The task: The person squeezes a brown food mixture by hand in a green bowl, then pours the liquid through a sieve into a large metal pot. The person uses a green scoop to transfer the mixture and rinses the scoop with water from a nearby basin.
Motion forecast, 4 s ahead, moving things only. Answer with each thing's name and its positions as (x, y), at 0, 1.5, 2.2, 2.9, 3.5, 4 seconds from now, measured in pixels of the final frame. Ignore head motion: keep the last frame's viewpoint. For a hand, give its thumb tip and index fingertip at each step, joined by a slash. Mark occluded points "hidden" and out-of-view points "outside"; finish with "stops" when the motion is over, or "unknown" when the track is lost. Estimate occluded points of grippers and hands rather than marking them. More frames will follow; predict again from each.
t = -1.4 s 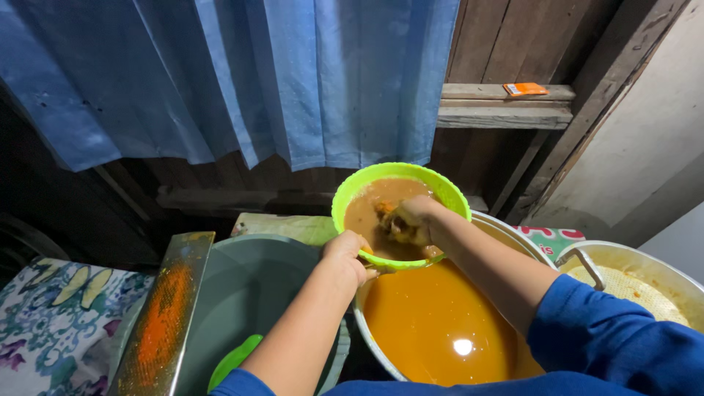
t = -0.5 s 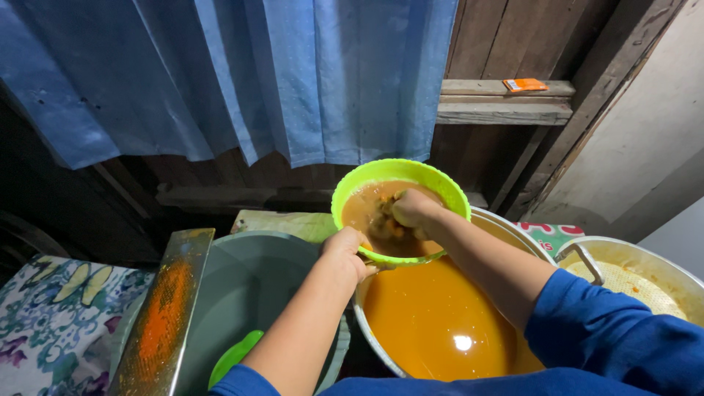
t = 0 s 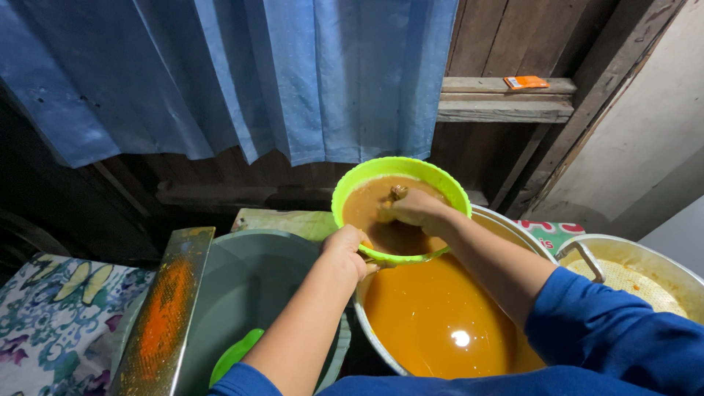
clump of brown food pulp: (396, 200) (405, 208) (395, 196) (393, 212) (391, 226) (402, 205)
right hand: (379, 212)/(384, 208) (405, 210)/(399, 206) (400, 208)/(392, 186) (383, 252)/(386, 248) (382, 215)/(375, 219) (399, 192)/(399, 203)

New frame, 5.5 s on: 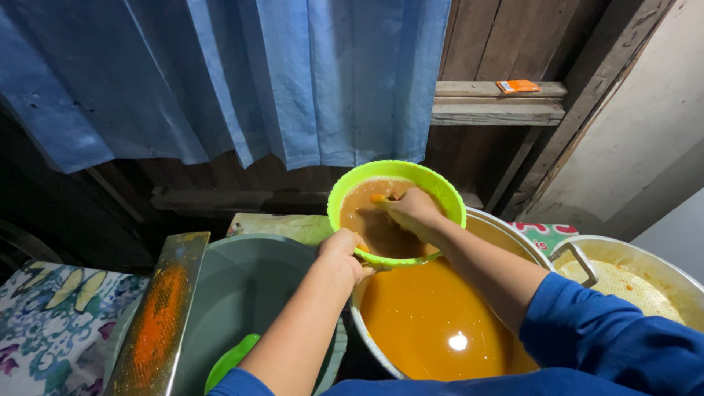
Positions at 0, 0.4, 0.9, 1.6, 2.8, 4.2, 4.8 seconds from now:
clump of brown food pulp: (392, 206) (397, 209) (379, 194) hidden (392, 212) (390, 212) (396, 211)
right hand: (380, 205)/(395, 217) (395, 205)/(383, 213) (380, 214)/(377, 188) (376, 255)/(376, 251) (394, 202)/(385, 209) (398, 212)/(398, 216) (400, 212)/(393, 217)

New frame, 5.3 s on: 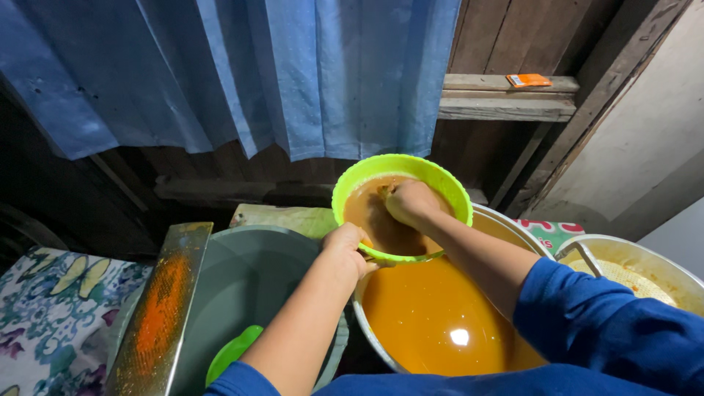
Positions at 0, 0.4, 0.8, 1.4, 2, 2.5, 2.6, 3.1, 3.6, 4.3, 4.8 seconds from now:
clump of brown food pulp: (389, 197) (378, 198) (381, 210) (387, 231) (391, 210) (396, 200) (394, 197) (398, 202) (398, 199) (394, 206) (392, 208)
right hand: (393, 199)/(399, 202) (370, 232)/(361, 204) (381, 241)/(381, 233) (370, 235)/(364, 236) (394, 201)/(383, 203) (393, 180)/(385, 183) (378, 184)/(371, 188) (394, 192)/(391, 204) (407, 200)/(401, 199) (398, 205)/(388, 206) (388, 219)/(398, 221)

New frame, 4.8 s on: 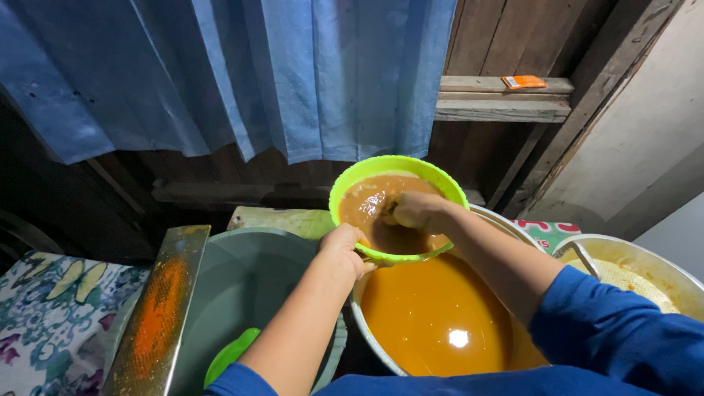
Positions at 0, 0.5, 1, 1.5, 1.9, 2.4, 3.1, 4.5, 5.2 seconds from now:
clump of brown food pulp: (391, 209) (389, 197) (388, 210) (387, 225) (386, 239) (391, 205) stops
right hand: (386, 220)/(396, 222) (398, 200)/(405, 196) (361, 235)/(356, 202) (385, 251)/(388, 252) (371, 233)/(363, 236) (387, 194)/(378, 196) (389, 206)/(381, 201) (384, 213)/(386, 216) (392, 213)/(393, 216)

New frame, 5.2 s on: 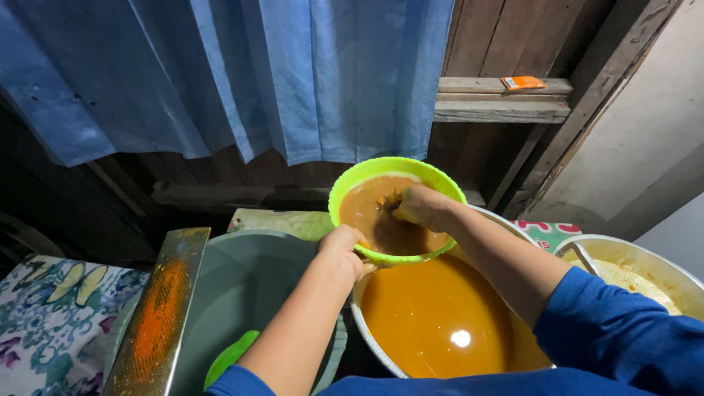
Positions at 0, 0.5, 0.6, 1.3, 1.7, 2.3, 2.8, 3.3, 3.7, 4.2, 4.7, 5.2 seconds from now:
clump of brown food pulp: (392, 202) (370, 201) (362, 203) (380, 226) (389, 239) (388, 211) (389, 204) (390, 204) (398, 209) (391, 209) (391, 206) (393, 195)
right hand: (393, 214)/(393, 217) (372, 211)/(373, 196) (359, 220)/(357, 205) (382, 251)/(381, 248) (360, 233)/(365, 237) (390, 199)/(380, 208) (384, 208)/(372, 199) (387, 210)/(387, 215) (404, 210)/(396, 210) (390, 215)/(388, 212) (382, 210)/(402, 218) (393, 199)/(395, 195)

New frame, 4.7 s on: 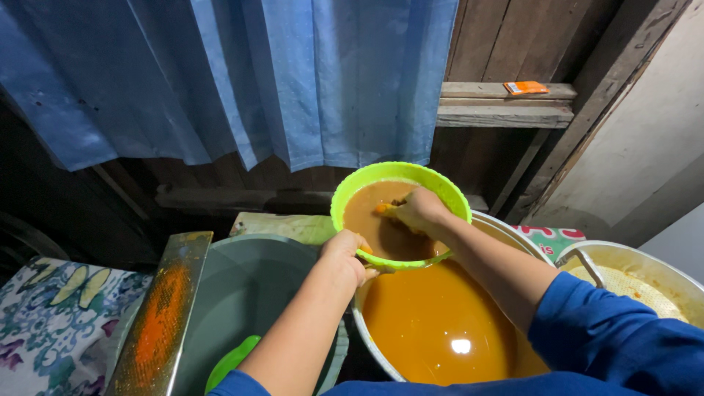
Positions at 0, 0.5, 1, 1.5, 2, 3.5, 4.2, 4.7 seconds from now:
clump of brown food pulp: (394, 210) (397, 199) (388, 207) (380, 216) (372, 224) (390, 210) (393, 205) hidden
right hand: (385, 215)/(405, 222) (397, 203)/(398, 200) (368, 234)/(365, 215) (396, 263)/(380, 264) (382, 231)/(378, 233) (400, 211)/(404, 215) (396, 209)/(404, 205) (379, 246)/(374, 236)

